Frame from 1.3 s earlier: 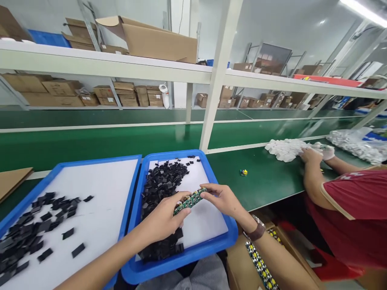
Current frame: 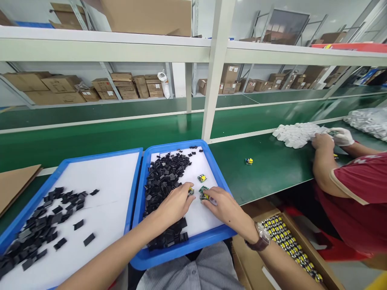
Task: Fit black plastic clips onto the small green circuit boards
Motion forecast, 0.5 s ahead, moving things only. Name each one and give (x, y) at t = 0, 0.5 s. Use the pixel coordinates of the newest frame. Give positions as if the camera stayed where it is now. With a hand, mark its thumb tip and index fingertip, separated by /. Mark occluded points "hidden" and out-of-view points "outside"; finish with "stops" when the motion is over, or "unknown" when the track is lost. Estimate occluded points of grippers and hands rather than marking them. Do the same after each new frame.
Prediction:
green circuit board strip: (190, 192) (199, 193)

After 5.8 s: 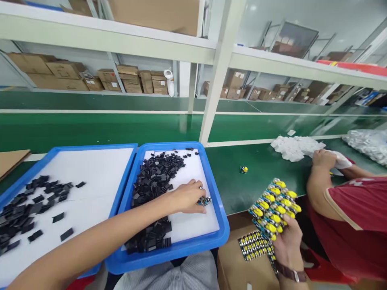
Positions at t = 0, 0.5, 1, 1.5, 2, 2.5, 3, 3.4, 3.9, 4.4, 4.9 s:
circuit board panel with yellow components: (275, 208) (191, 172) (190, 174) (192, 181) (186, 184) (186, 184) (186, 184) (186, 184) (186, 184) (195, 178) (198, 173)
green circuit board strip: hidden hidden hidden (179, 170) (164, 207) (162, 202) (171, 199) (175, 200) (171, 208) hidden hidden
left hand: (207, 215)/(206, 203) (191, 167)/(192, 166) (190, 173)/(190, 170) (178, 169)/(180, 166) (175, 184)/(174, 194) (171, 184)/(172, 190) (173, 183)/(175, 195) (174, 185)/(177, 198) (170, 183)/(180, 194) (183, 202)/(185, 195) (194, 186)/(192, 183)
right hand: (278, 211)/(272, 199) (192, 168)/(192, 168) (192, 174)/(201, 158) (195, 172)/(196, 152) (178, 189)/(175, 186) (181, 196)/(176, 189) (176, 199)/(173, 190) (179, 199)/(175, 193) (170, 213)/(162, 205) (201, 196)/(197, 181) (206, 186)/(203, 179)

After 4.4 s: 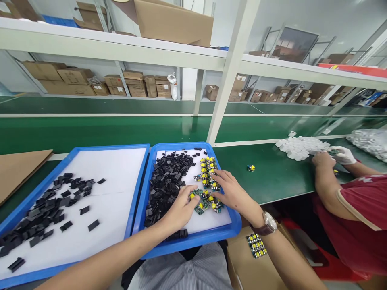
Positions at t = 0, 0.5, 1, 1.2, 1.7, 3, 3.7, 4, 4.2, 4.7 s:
green circuit board strip: hidden hidden (194, 192) (189, 199) (184, 204) (200, 204) (196, 215) (193, 213) (192, 216) (196, 194)
left hand: (199, 194)/(199, 189) (208, 180)/(205, 177) (205, 176)/(201, 202) (203, 193)/(199, 201) (196, 188)/(195, 196) (202, 194)/(201, 192) (201, 186)/(210, 201) (192, 183)/(203, 198) (196, 184)/(204, 203) (191, 203)/(198, 189)
right hand: (213, 190)/(209, 176) (218, 180)/(215, 174) (210, 181)/(203, 166) (203, 192)/(197, 177) (201, 199)/(198, 185) (209, 213)/(205, 206) (197, 224)/(189, 206) (196, 220)/(190, 205) (193, 229)/(186, 206) (201, 201)/(198, 190)

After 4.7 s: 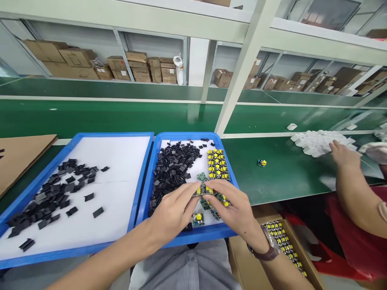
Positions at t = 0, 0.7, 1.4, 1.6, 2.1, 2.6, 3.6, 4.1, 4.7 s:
circuit board panel with yellow components: (218, 165) (218, 165) (215, 166) (213, 164) (232, 156) stops
green circuit board strip: (203, 190) (195, 194) hidden hidden hidden hidden hidden hidden hidden
green circuit board strip: hidden hidden hidden hidden (212, 152) (190, 190) (194, 166) (200, 174) (206, 166)
left hand: (196, 199)/(204, 184) (200, 199)/(202, 196) (196, 198)/(200, 183) (200, 178)/(200, 162) (215, 147)/(214, 140) (204, 180)/(212, 178) (200, 166)/(197, 164) (204, 176)/(203, 164) (205, 164)/(207, 169)
right hand: (208, 198)/(205, 186) (212, 197)/(211, 193) (206, 155)/(203, 151) (208, 151)/(200, 147) (217, 151)/(210, 140) (206, 182)/(199, 167) (204, 164)/(202, 159) (206, 183)/(201, 163) (203, 171)/(199, 162)

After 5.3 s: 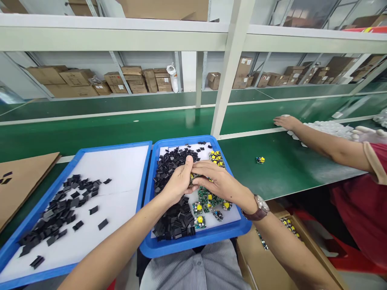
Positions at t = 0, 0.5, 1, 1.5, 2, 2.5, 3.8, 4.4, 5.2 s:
pile of small green circuit boards: (211, 202) (211, 202) (211, 202) (207, 194) (206, 192) (204, 189) (213, 191) stops
small green circuit board: hidden hidden hidden hidden hidden hidden (172, 217) (176, 216) (185, 230)
black plastic clip: hidden hidden hidden hidden hidden hidden hidden (187, 209) (197, 219)
left hand: (192, 155)/(201, 180) (177, 158)/(192, 158) (195, 159)/(200, 153) (191, 190)/(195, 181) (193, 192)/(199, 177) (185, 189)/(190, 174) (171, 218)/(178, 208) (184, 211)/(189, 216) (194, 229)/(199, 226)
right hand: (194, 181)/(186, 172) (198, 179)/(186, 172) (205, 165)/(199, 158) (211, 225)/(199, 190) (210, 219)/(201, 192) (205, 227)/(199, 208) (193, 211)/(188, 214) (190, 215)/(183, 206) (201, 219)/(199, 221)

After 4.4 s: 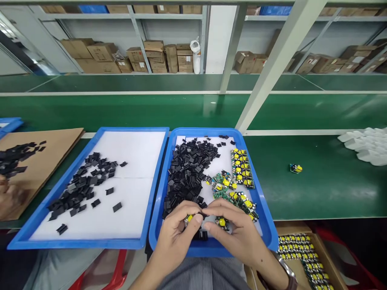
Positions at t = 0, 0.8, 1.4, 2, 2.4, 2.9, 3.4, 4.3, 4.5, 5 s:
small green circuit board: (190, 219) (200, 239) (204, 229) (208, 227) (209, 230) (209, 231) (206, 233) (209, 235) (208, 238) (206, 231)
black plastic clip: (204, 215) (216, 230) (215, 232) (214, 230) (214, 229) (211, 227) (210, 229) (215, 235) (213, 235) (214, 228)
left hand: (200, 216)/(205, 222) (211, 241)/(218, 239) (209, 240)/(206, 211) (205, 240)/(210, 217) (208, 244)/(211, 227) (207, 242)/(212, 228) (208, 243)/(210, 228) (213, 244)/(215, 224) (210, 244)/(215, 233) (209, 236)/(210, 223)
right hand: (207, 223)/(200, 213) (220, 232)/(219, 234) (221, 233)/(217, 230) (218, 232)/(213, 230) (216, 234)/(212, 235) (214, 232)/(211, 235) (213, 233)/(210, 239) (217, 237)/(216, 237) (215, 236)/(215, 240) (217, 240)/(215, 225)

